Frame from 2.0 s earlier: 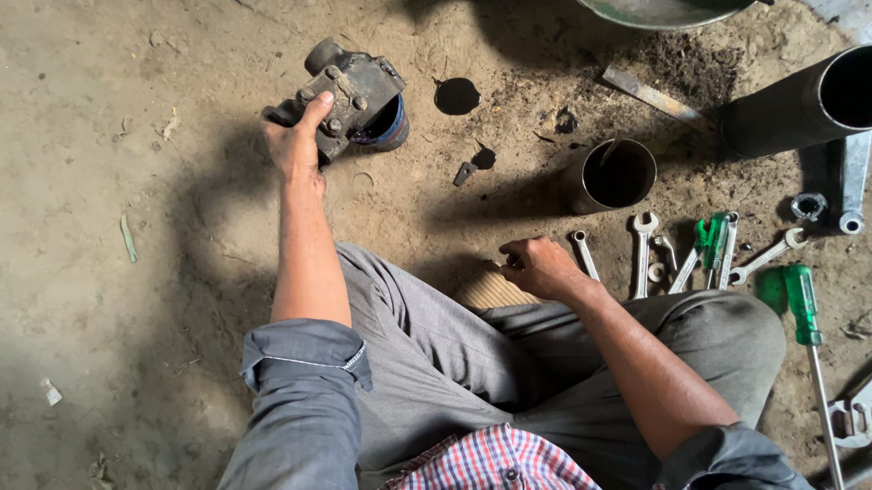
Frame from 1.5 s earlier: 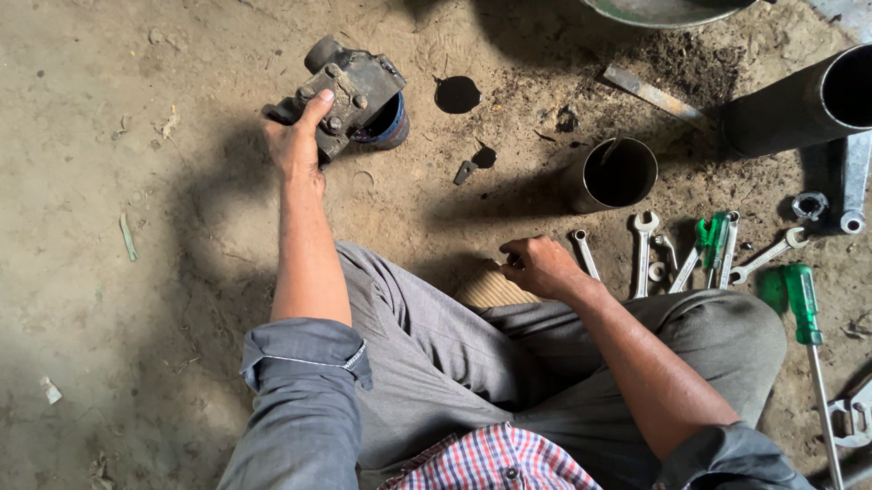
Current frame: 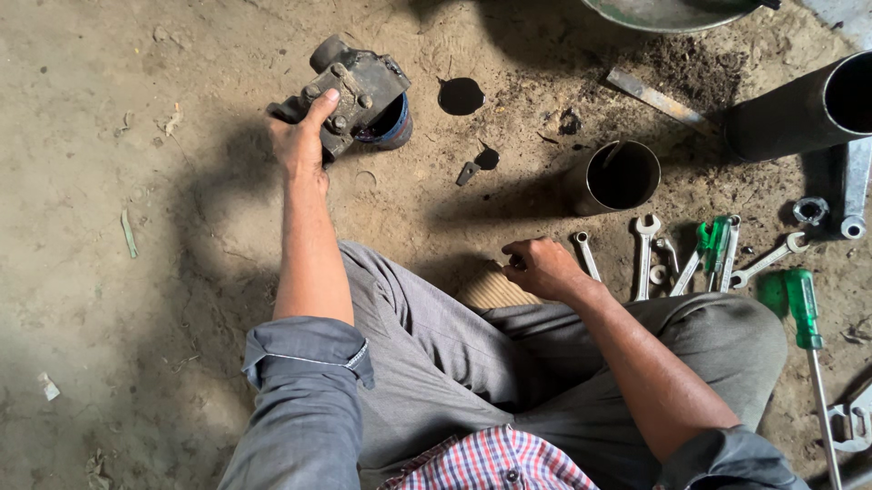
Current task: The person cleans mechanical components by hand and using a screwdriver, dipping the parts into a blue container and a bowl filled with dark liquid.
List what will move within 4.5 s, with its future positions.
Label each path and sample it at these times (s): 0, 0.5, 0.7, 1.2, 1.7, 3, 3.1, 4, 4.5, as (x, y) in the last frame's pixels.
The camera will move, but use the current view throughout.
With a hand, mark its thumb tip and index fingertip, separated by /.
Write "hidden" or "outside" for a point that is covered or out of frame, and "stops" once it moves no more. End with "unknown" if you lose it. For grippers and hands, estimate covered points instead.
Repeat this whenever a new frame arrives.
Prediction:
grey metal gearbox housing: (347, 93) (350, 94) (351, 92) (355, 91) (362, 91) (360, 97) (361, 92) (374, 91) (373, 95)
small green-handled screwdriver: (718, 245) (718, 245) (718, 245) (718, 245) (718, 245) (843, 249) (866, 241) (457, 116) (453, 132)
left hand: (330, 97)/(296, 98) (333, 96)/(303, 98) (334, 93)/(306, 96) (322, 82)/(275, 95) (268, 74)/(279, 71) (336, 94)/(277, 93) (345, 98)/(277, 88) (362, 88)/(308, 76) (362, 95)/(315, 77)
right hand: (505, 272)/(507, 251) (506, 273)/(509, 252) (507, 274)/(509, 252) (512, 267)/(514, 246) (525, 275)/(525, 255) (760, 231)/(791, 227) (749, 236)/(776, 228) (455, 131)/(456, 109) (453, 142)/(453, 126)

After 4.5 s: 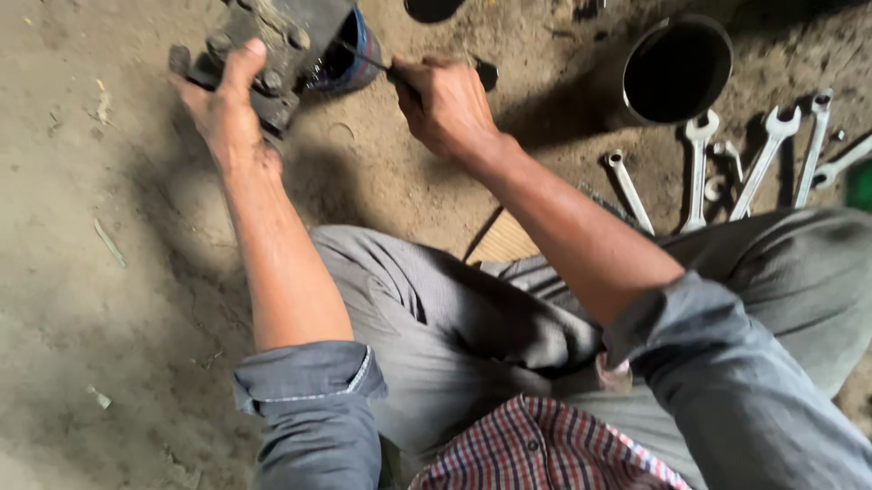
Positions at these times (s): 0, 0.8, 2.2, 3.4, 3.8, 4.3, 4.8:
small green-handled screwdriver: (395, 75) (366, 120) (375, 138) (368, 124) (355, 130) (348, 113) (351, 117)
right hand: (400, 81)/(394, 58) (377, 128)/(370, 113) (382, 149)/(385, 133) (373, 131)/(372, 115) (367, 133)/(367, 124) (359, 118)/(351, 118) (352, 118)/(357, 107)

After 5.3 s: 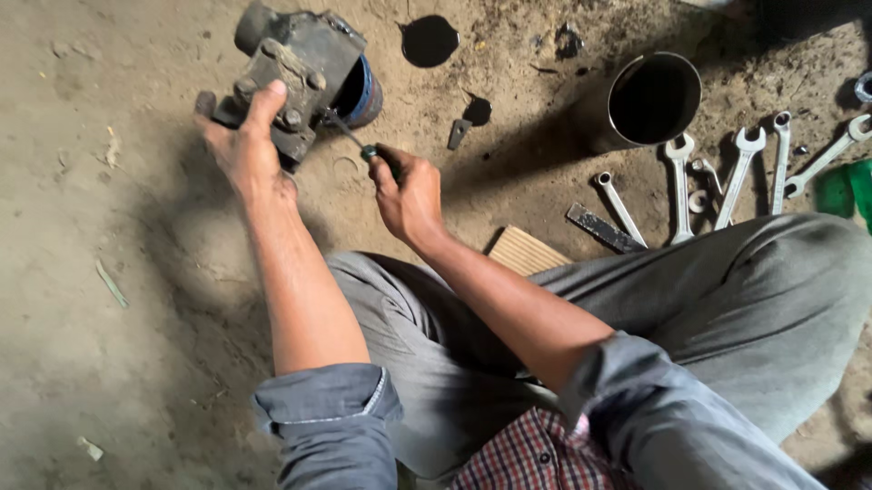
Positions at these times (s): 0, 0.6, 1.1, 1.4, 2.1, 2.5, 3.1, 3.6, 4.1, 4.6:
small green-handled screwdriver: (369, 152) (375, 146) (378, 156) (363, 154) (364, 135) (351, 138) (383, 117) (362, 128) (367, 150) (372, 154)
left hand: (277, 92)/(207, 92) (274, 91)/(209, 90) (272, 87)/(205, 84) (273, 90)/(212, 88) (279, 87)/(211, 89) (278, 85)/(213, 86) (281, 89)/(218, 89) (281, 77)/(213, 75) (283, 84)/(217, 81) (280, 81)/(220, 83)
right hand: (372, 157)/(375, 146) (385, 150)/(379, 149) (388, 164)/(387, 157) (378, 159)/(375, 152) (370, 136)/(362, 131) (364, 141)/(359, 133) (404, 114)/(390, 117) (377, 127)/(373, 129) (376, 156)/(377, 144) (379, 162)/(379, 156)

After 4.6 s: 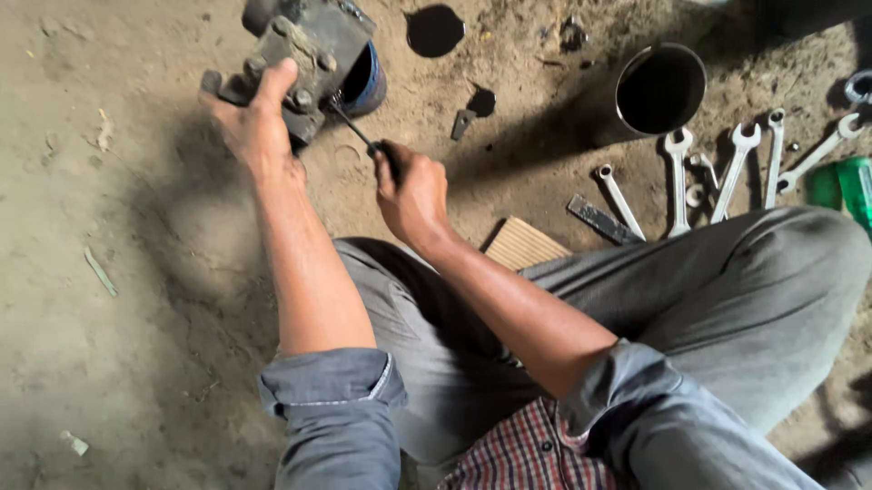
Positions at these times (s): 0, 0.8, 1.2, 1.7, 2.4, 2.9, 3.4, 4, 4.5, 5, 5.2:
small green-handled screwdriver: (375, 148) (382, 119) (403, 85) (406, 110) (401, 96) (393, 99) (394, 80) (405, 126) (367, 133) (372, 143) (387, 146)
right hand: (382, 157)/(382, 151) (392, 127)/(393, 106) (410, 113)/(399, 82) (416, 121)/(407, 99) (408, 112)/(400, 89) (399, 111)/(390, 82) (399, 99)/(392, 77) (412, 134)/(410, 114) (378, 142)/(377, 125) (382, 158)/(382, 136) (389, 152)/(390, 130)

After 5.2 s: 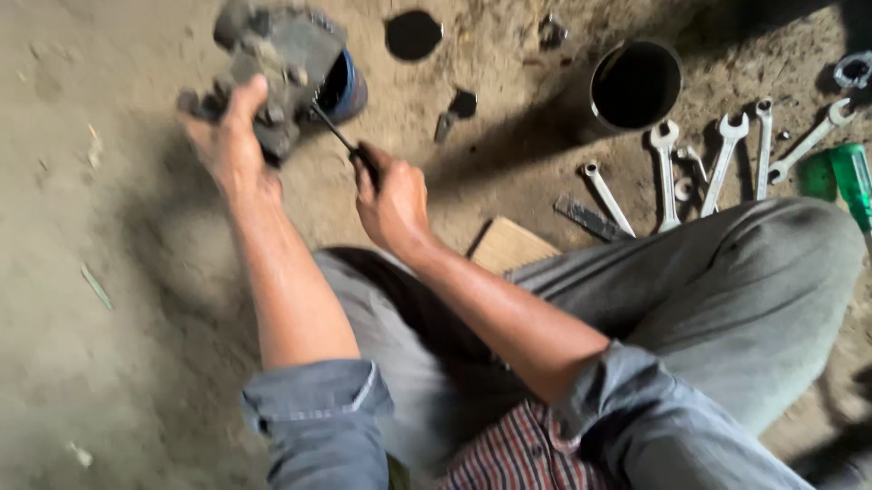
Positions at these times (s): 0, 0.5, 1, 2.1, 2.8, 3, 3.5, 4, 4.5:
small green-handled screwdriver: (357, 154) (349, 160) (347, 149) (357, 90) (368, 86) (366, 96) (346, 128) (366, 141) (355, 144)
left hand: (253, 85)/(189, 83) (255, 86)/(193, 85) (262, 82)/(194, 88) (266, 81)/(196, 85) (264, 77)/(196, 79) (264, 80)/(200, 83) (263, 74)/(194, 83) (266, 80)/(201, 87) (271, 76)/(199, 87)
right hand: (359, 160)/(359, 139) (359, 173)/(358, 152) (357, 160)/(351, 140) (372, 103)/(353, 94) (380, 112)/(374, 103) (375, 109)/(369, 101) (367, 149)/(348, 122) (374, 155)/(366, 129) (368, 160)/(360, 136)

